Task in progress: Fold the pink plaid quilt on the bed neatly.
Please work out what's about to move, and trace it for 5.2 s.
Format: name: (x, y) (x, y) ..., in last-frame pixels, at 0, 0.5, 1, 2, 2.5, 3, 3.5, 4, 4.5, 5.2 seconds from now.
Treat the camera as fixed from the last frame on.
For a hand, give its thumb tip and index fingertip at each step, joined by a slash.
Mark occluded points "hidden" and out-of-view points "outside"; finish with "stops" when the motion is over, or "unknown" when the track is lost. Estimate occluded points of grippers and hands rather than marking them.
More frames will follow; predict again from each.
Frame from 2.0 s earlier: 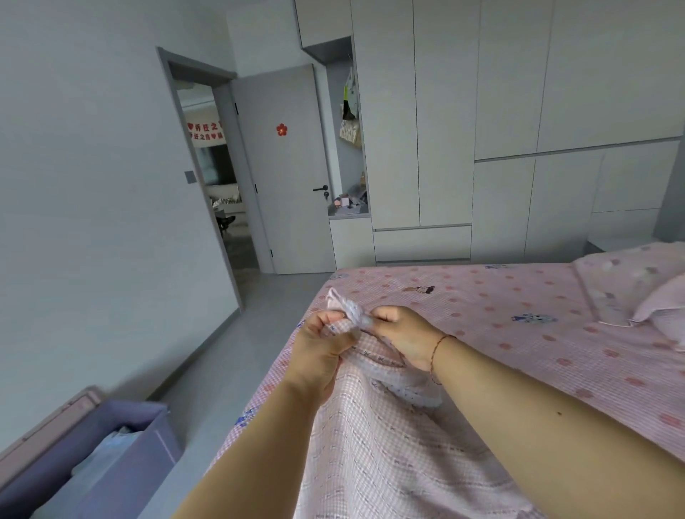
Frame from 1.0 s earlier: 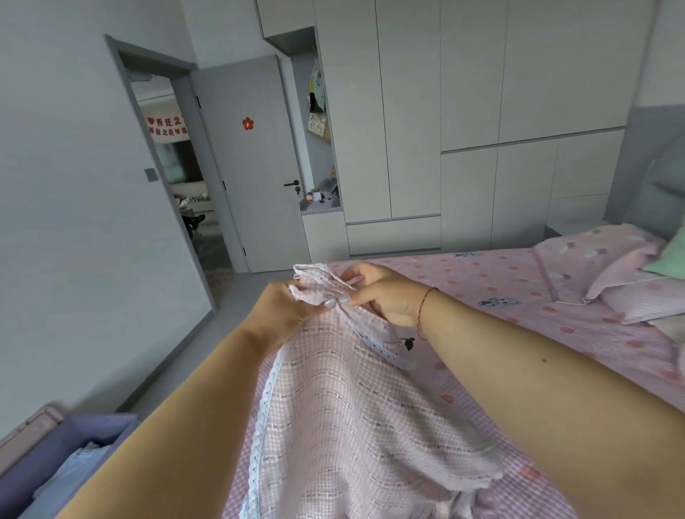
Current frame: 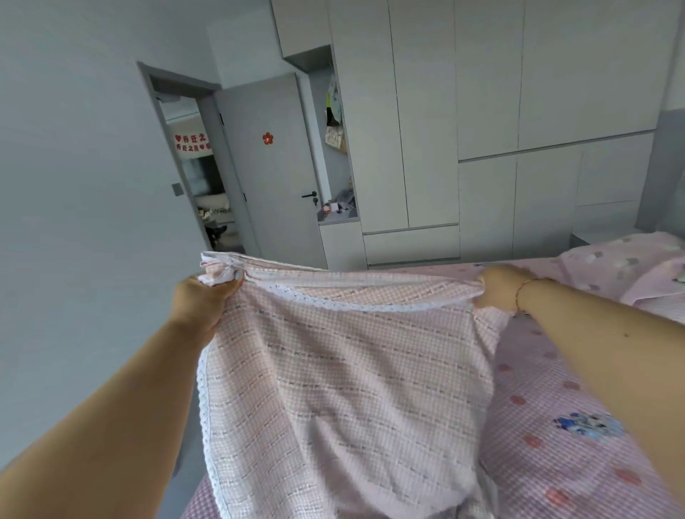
pink plaid quilt: (348, 391) (351, 273) (336, 331) (330, 398) (342, 401) (349, 408) (351, 377) (361, 373) (368, 381) (373, 395)
left hand: (244, 273)/(239, 271) (163, 72)/(161, 92) (215, 208)/(219, 218) (202, 333)/(235, 336) (255, 377)/(260, 373) (239, 318)/(249, 314) (240, 306)/(255, 296) (227, 253)/(221, 258) (232, 258)/(226, 267) (245, 257)/(243, 254)
right hand: (471, 303)/(484, 302) outside/(538, 25) (466, 240)/(457, 252) (460, 309)/(451, 319) (468, 334)/(465, 331) (469, 288)/(470, 291) (470, 274)/(467, 275) (505, 228)/(495, 235) (507, 219)/(514, 224) (539, 236)/(525, 222)

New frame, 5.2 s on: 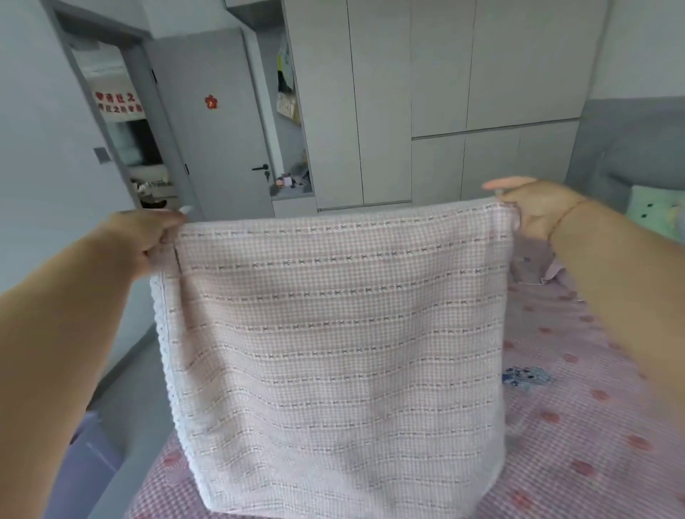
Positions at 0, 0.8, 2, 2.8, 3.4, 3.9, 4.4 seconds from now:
pink plaid quilt: (337, 364) (363, 350) (390, 278) outside outside (408, 462) (402, 441)
left hand: (191, 222)/(188, 219) (197, 242)/(203, 225) (247, 239)/(253, 226) outside/(258, 509) outside (264, 400)/(267, 404) (288, 371)/(290, 371)
right hand: (495, 203)/(482, 190) (534, 206)/(514, 188) (548, 203)/(551, 195) (646, 515)/(651, 496) outside (542, 376)/(543, 378) (503, 357)/(499, 359)

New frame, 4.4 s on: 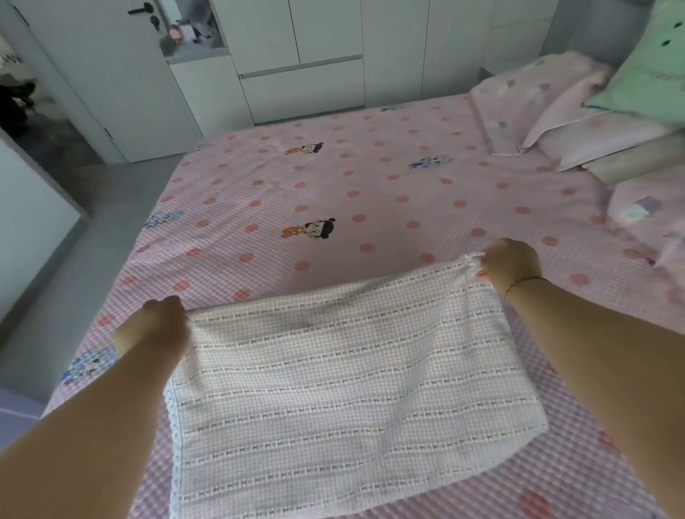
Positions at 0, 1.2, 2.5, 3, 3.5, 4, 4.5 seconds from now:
pink plaid quilt: (348, 391) (351, 392) (358, 397) (359, 398) (359, 399) (344, 214) (360, 379)
left hand: (168, 318)/(174, 316) (264, 353)/(217, 354) (365, 331)/(332, 314) unknown
right hand: (487, 256)/(481, 260) (455, 330)/(484, 328) (483, 379)/(498, 396) unknown

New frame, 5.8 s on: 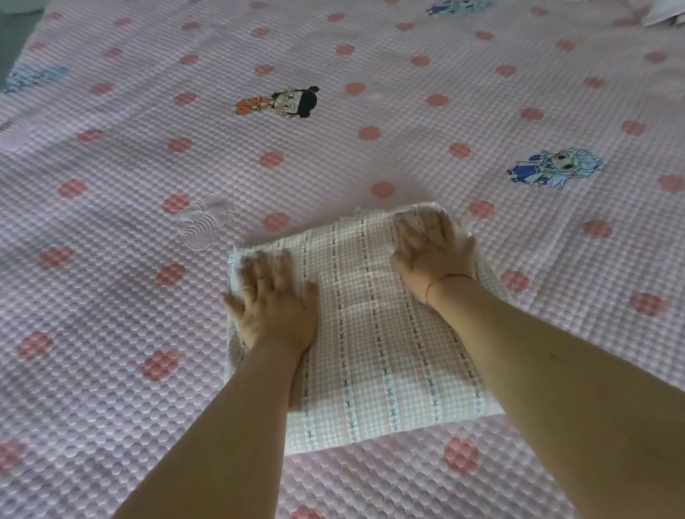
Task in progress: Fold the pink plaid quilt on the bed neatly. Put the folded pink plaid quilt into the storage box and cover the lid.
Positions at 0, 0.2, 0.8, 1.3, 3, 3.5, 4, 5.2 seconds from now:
pink plaid quilt: (362, 326) (364, 329) (345, 389) hidden hidden outside outside outside
left hand: (309, 277)/(277, 250) (285, 275)/(238, 263) (179, 323)/(190, 336) unknown
right hand: (396, 247)/(403, 214) (425, 246)/(454, 223) (433, 270)/(434, 272) (59, 349)/(160, 307) outside outside outside outside

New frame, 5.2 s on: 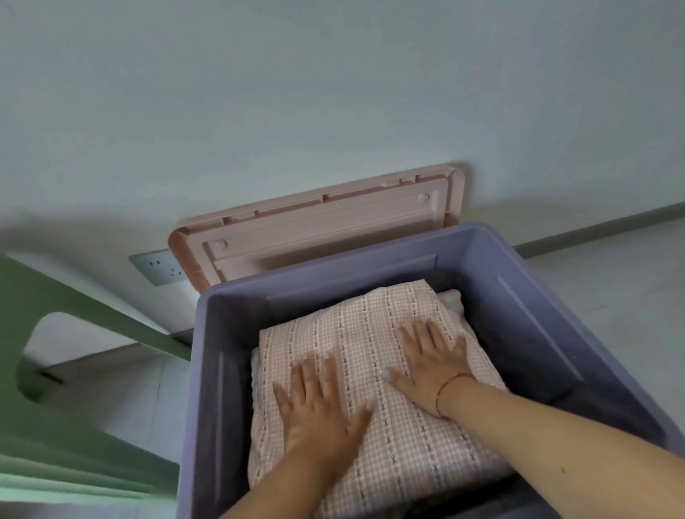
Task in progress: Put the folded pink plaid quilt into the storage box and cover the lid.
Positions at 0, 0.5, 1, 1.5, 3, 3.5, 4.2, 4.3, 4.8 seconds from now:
pink plaid quilt: (369, 396) (372, 399) (379, 385) (379, 385) (379, 385) (379, 385) hidden hidden hidden
pink storage box lid: (321, 227) (321, 227) (321, 227) (321, 227) (358, 215) (398, 294) (403, 379) (408, 391) (423, 435)
left hand: (368, 397)/(323, 352) (375, 412)/(338, 391) (327, 276)/(326, 294) (276, 192)/(282, 197) (236, 205)/(256, 227) (300, 328)/(325, 348) (358, 516)/(375, 516) outside outside
right hand: (382, 368)/(400, 321) (384, 380)/(397, 335) (374, 235)/(377, 264) (391, 155)/(363, 183) (452, 175)/(458, 168) (538, 264)/(511, 290) (555, 434)/(541, 443) (565, 446)/(547, 453) (554, 449)/(564, 482)

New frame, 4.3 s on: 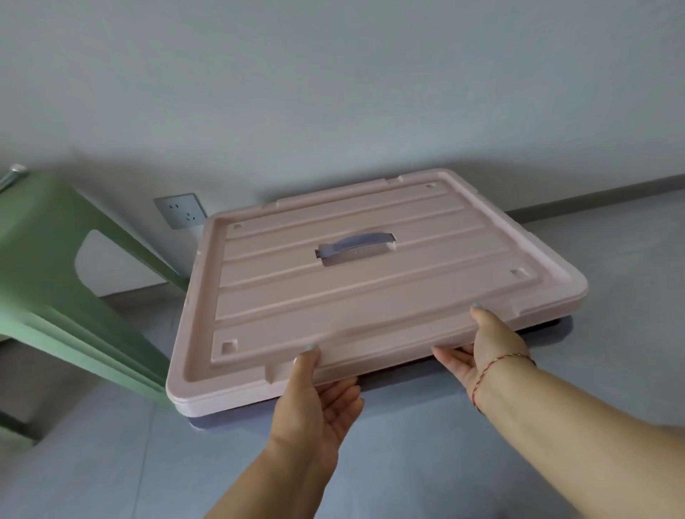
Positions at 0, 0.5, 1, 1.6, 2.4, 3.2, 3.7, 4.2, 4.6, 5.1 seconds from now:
pink storage box lid: (362, 273) (367, 292) (364, 285) stops
left hand: (323, 345)/(343, 365) (327, 334)/(357, 362) (313, 246)/(291, 232) (249, 264)/(219, 255) (226, 258)/(198, 273) (223, 260)/(203, 281) (216, 266)/(196, 286) (209, 272)/(187, 280) (212, 271)/(192, 279) (212, 289)/(200, 290)
right hand: (467, 303)/(462, 320) (458, 302)/(461, 321) (465, 226)/(487, 222) (481, 225)/(499, 235) (468, 223)/(490, 240) (470, 221)/(508, 227) (482, 221)/(499, 220) (490, 224)/(506, 229) stops

